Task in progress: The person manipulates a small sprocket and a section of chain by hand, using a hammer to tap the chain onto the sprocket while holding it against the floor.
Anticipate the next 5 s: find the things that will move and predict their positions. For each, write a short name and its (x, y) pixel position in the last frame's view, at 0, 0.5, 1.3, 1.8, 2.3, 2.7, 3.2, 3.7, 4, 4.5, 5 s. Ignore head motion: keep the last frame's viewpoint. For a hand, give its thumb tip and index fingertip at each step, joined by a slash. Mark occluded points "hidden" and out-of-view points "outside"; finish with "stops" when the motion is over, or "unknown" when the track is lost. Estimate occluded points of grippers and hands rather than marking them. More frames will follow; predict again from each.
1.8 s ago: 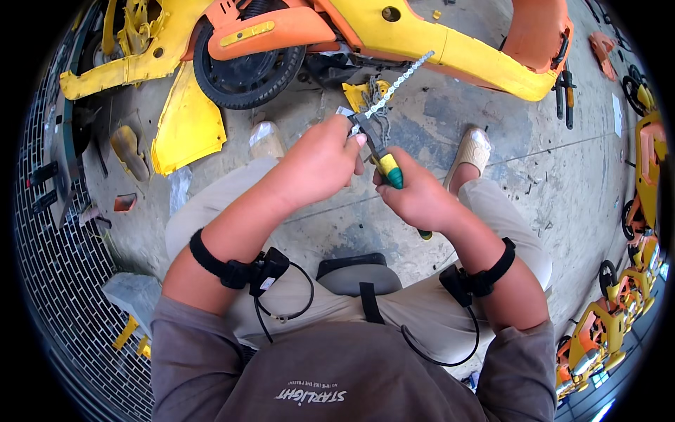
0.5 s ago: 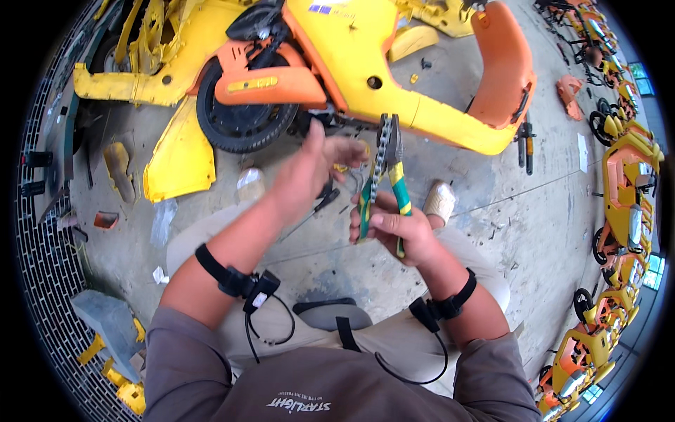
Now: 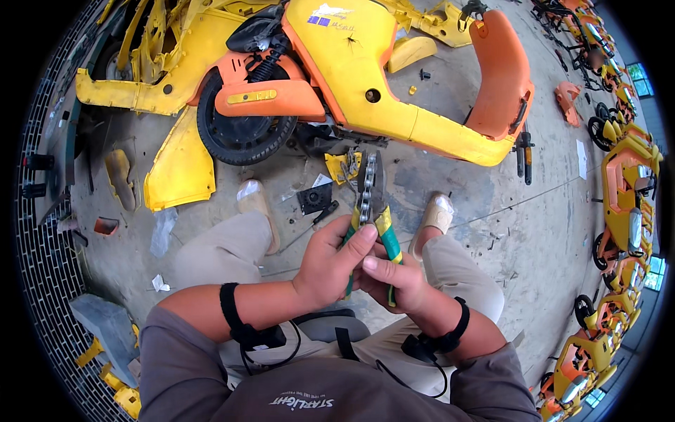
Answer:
green and yellow pliers: (374, 219) (380, 211) (370, 191) (362, 198) (349, 240) (373, 245) (371, 226) (402, 225) (482, 342) (475, 344) (474, 342)
short silver chain section: (368, 190) (372, 180) (343, 146) (337, 147) (321, 213) (324, 207) hidden hidden hidden hidden (409, 266)
left hand: (369, 230)/(380, 235) (372, 211)/(381, 223) (338, 157)/(340, 145) (329, 155)/(327, 151) (325, 204)/(306, 199) (314, 204)/(301, 200) (327, 164)/(324, 171) (334, 132)/(333, 140) (371, 150)/(364, 156) (374, 203)/(362, 204) (398, 231)/(382, 235)
right hand: (370, 261)/(342, 259) (375, 243)/(351, 232) (375, 245)/(357, 207) (372, 252)/(350, 212) (364, 270)/(353, 258) (385, 271)/(385, 269) (377, 255)/(377, 253) (399, 254)/(396, 253) (472, 351)/(469, 332) (467, 348)/(456, 342) (466, 345)/(455, 338)

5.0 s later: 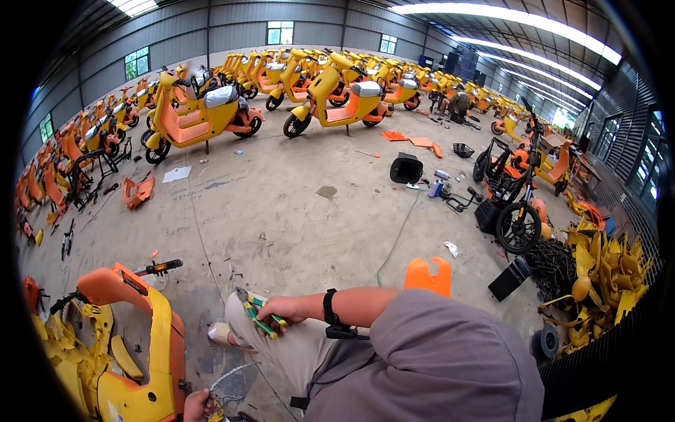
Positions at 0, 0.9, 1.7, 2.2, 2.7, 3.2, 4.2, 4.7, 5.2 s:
green and yellow pliers: (257, 310) (252, 315) (250, 313) (251, 312) (246, 318) (212, 339) (201, 396) stops
short silver chain section: (226, 377) hidden hidden hidden (184, 365) (200, 386) (229, 398) stops
left hand: (204, 390)/(207, 400) (188, 385)/(195, 393) (216, 400)/(212, 405) (212, 400)/(209, 403) (178, 385)/(181, 384) (181, 377)/(191, 374) (186, 388)/(196, 385) stops
right hand: (259, 318)/(260, 327) (256, 321)/(258, 330) (254, 319)/(257, 329) (256, 318)/(257, 328) (251, 325)/(254, 334) (225, 358)/(224, 351) (252, 313)/(247, 295) (248, 321)/(243, 302) (248, 320)/(244, 303)

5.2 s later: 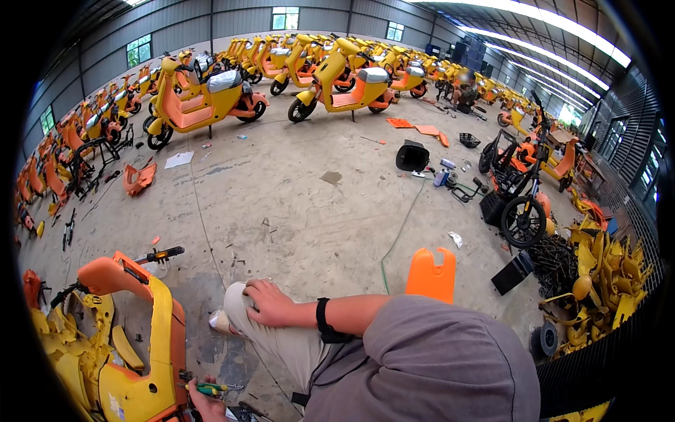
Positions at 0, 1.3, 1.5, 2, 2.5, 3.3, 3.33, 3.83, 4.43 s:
green and yellow pliers: (206, 387) (206, 387) (206, 388) (208, 389) (209, 391) (217, 414) (220, 414) (237, 421) (224, 400)
claw hammer with red and black handle: hidden hidden hidden hidden (229, 280) (229, 280) (229, 280) (229, 282) (249, 289)
left hand: (192, 378)/(200, 379) (197, 377)/(203, 379) (197, 378)/(203, 380) (195, 378)/(201, 380) (197, 380)/(203, 382) (217, 411)/(223, 412) (219, 412)/(225, 413) (241, 421)/outside (233, 405)/(235, 403)
right hand: (251, 309)/(247, 292) (251, 309)/(247, 293) (250, 310)/(246, 294) (249, 312)/(245, 295) (246, 317)/(241, 300) (255, 217)/(254, 214) (255, 222)/(254, 219) (251, 287)/(248, 279) (271, 295)/(271, 292)

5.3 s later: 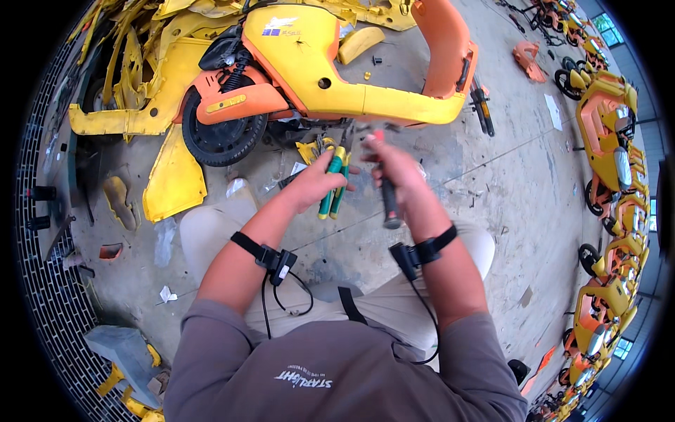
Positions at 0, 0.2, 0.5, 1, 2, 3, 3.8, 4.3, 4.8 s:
green and yellow pliers: (336, 172) (314, 180) (327, 175) (322, 219) (345, 203) stops
short silver chain section: (311, 154) (305, 147) (276, 168) (284, 175) (302, 176) (363, 175) (389, 167) (376, 174) (355, 187)
claw hammer with red and black handle: (384, 174) (330, 178) (332, 173) (345, 201) (364, 212) (450, 162) (427, 155) (398, 160) (362, 161)
left hand: (341, 181)/(345, 156) (324, 186)/(321, 159) (285, 181)/(293, 164) (291, 187)/(296, 175) (309, 188)/(314, 179) (364, 183)/(370, 172) (395, 160)/(405, 168) (370, 173)/(373, 176) (349, 189)/(346, 188)
right hand: (370, 142)/(365, 148) (314, 149)/(320, 163) (329, 151)/(335, 167) (332, 197)/(335, 209) (362, 212)/(370, 202) (435, 151)/(432, 155) (411, 164)/(404, 142) (389, 176)/(387, 162) (369, 187)/(365, 167)

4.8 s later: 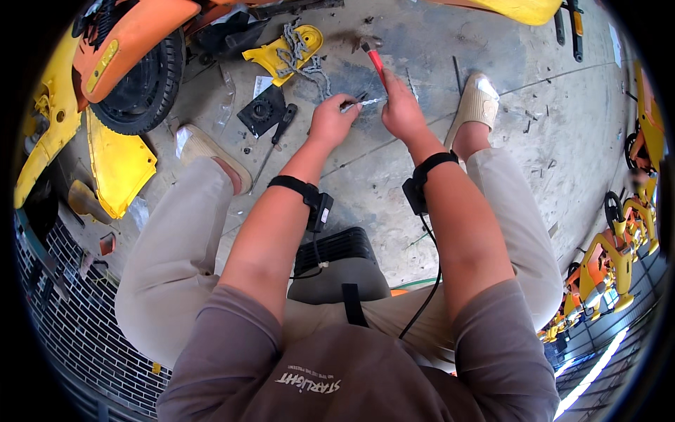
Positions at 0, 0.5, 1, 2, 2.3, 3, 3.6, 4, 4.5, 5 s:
short silver chain section: (368, 102) (383, 102) (393, 103) (386, 95) stops
claw hammer with red and black handle: (382, 76) (396, 104) (388, 144) (386, 137) (386, 136) (387, 135) (385, 134) (390, 139) (386, 138) (382, 136)
left hand: (359, 107)/(354, 102) (351, 111)/(348, 106) (352, 112)/(349, 109) (347, 108)/(346, 106) (348, 107)/(348, 105) (349, 106)/(348, 104) (348, 110)/(349, 106) stops
right hand: (392, 102)/(386, 69) (390, 115)/(395, 95) (377, 142)/(379, 153) (377, 139)/(380, 146) (379, 137)/(384, 146) (380, 138)/(386, 145) (378, 139)/(382, 144) stops

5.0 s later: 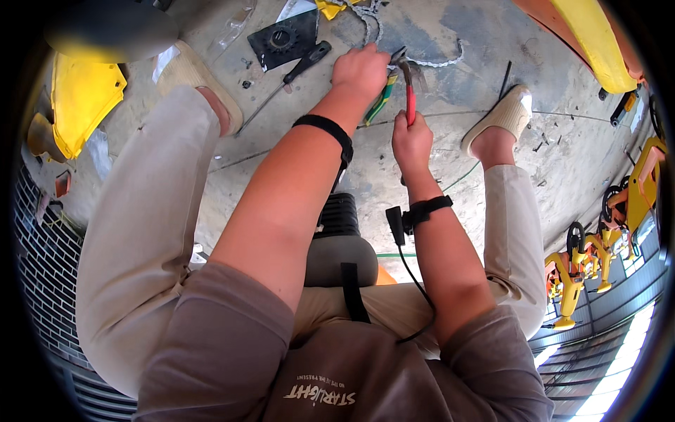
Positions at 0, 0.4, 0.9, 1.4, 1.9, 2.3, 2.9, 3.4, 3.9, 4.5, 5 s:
short silver chain section: (430, 63) (431, 59) (430, 61) (431, 52) (429, 52) (429, 46) (422, 53) stops
left hand: (376, 69)/(382, 66) (377, 69)/(382, 67) (377, 69)/(382, 65) (378, 67)/(384, 65) (378, 62)/(378, 59) (382, 58)/(372, 51) (367, 65)/(365, 57) (374, 71)/(377, 63) stops

